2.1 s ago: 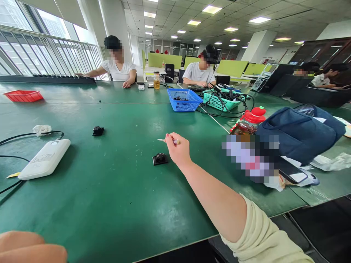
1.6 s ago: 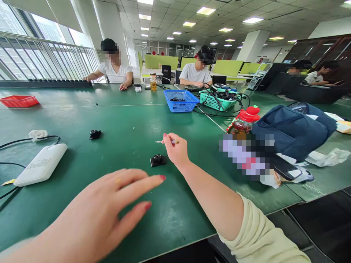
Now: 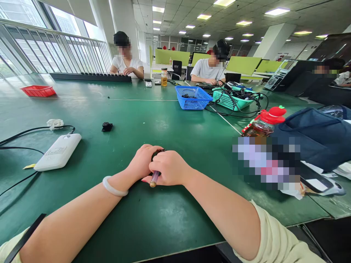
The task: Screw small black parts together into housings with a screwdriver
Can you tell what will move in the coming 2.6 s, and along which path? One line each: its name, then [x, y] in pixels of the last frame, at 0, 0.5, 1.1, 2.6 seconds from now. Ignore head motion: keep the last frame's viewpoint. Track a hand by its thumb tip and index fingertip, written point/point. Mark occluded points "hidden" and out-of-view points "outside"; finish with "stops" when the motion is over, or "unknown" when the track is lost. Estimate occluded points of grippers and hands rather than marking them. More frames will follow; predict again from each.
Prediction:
slim screwdriver: [156, 176] [182, 142] [176, 150] [180, 146]
right hand: [141, 181]/[157, 173] [186, 125]/[181, 143] [172, 140]/[176, 156] [181, 129]/[177, 148]

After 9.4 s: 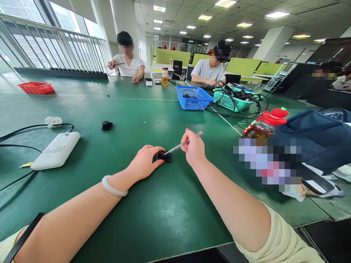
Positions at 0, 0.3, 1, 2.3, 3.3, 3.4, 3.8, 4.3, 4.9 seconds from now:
slim screwdriver: [184, 144] [180, 151] [177, 155] [176, 149] [179, 150] [181, 149] [176, 148] [180, 146] [188, 141]
left hand: [163, 160]/[165, 153] [163, 160]/[165, 154] [163, 159]/[165, 151] [164, 161]/[164, 152] [163, 161]/[165, 153] [163, 161]/[164, 153] [162, 161]/[165, 152] [163, 161]/[165, 153] [155, 150]/[160, 144]
right hand: [185, 130]/[185, 144] [175, 136]/[177, 157] [165, 146]/[177, 160] [171, 135]/[172, 154] [176, 136]/[176, 155] [177, 136]/[177, 155] [170, 138]/[173, 154] [178, 132]/[177, 149] [189, 128]/[182, 145]

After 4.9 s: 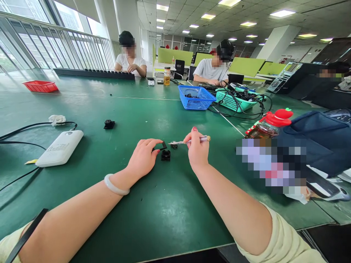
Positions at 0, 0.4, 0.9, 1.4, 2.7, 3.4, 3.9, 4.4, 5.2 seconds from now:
slim screwdriver: [190, 141] [187, 140] [181, 145] [183, 142] stops
black square housing: [166, 156] [166, 156] [162, 159] [142, 148] [104, 137] [107, 138] stops
thin black plastic piece: [163, 146] [155, 153] hidden hidden hidden hidden [100, 128] hidden hidden
left hand: [157, 149]/[162, 143] [156, 155]/[158, 149] [168, 162]/[170, 152] [146, 148]/[147, 143] [97, 137]/[96, 132] unknown
right hand: [191, 128]/[184, 145] [188, 128]/[184, 143] [177, 132]/[175, 150] [184, 128]/[180, 146] [185, 128]/[180, 146] [182, 129]/[179, 147] stops

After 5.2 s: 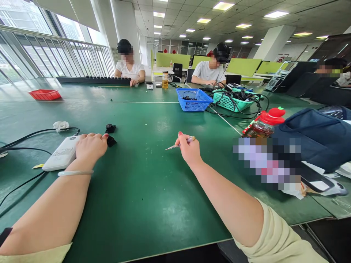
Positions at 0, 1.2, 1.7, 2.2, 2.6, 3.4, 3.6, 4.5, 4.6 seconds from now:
black square housing: [111, 141] [111, 141] [111, 141] [109, 139] [107, 138] [109, 139] [136, 141] [163, 154] [162, 154]
left hand: [106, 135]/[101, 140] [102, 146]/[90, 144] [91, 149]/[85, 145] [111, 136]/[108, 133] [111, 136]/[105, 131] [110, 138]/[105, 133] [134, 143]/[133, 136] [162, 157]/[163, 153] [162, 157]/[162, 153]
right hand: [178, 131]/[177, 147] [177, 132]/[177, 148] [178, 132]/[177, 148] [177, 133]/[177, 148] [177, 133]/[176, 148] [177, 133]/[176, 149] [177, 133]/[176, 146] [172, 137]/[174, 152] [172, 137]/[173, 153]

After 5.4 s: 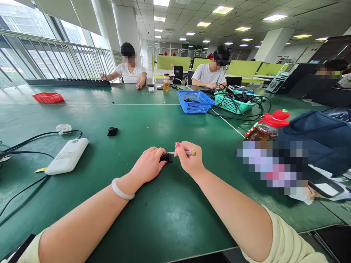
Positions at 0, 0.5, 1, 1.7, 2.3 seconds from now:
right hand: [176, 143]/[178, 160] [175, 146]/[181, 162] [171, 150]/[179, 164] [174, 145]/[179, 161] [169, 147]/[175, 161]

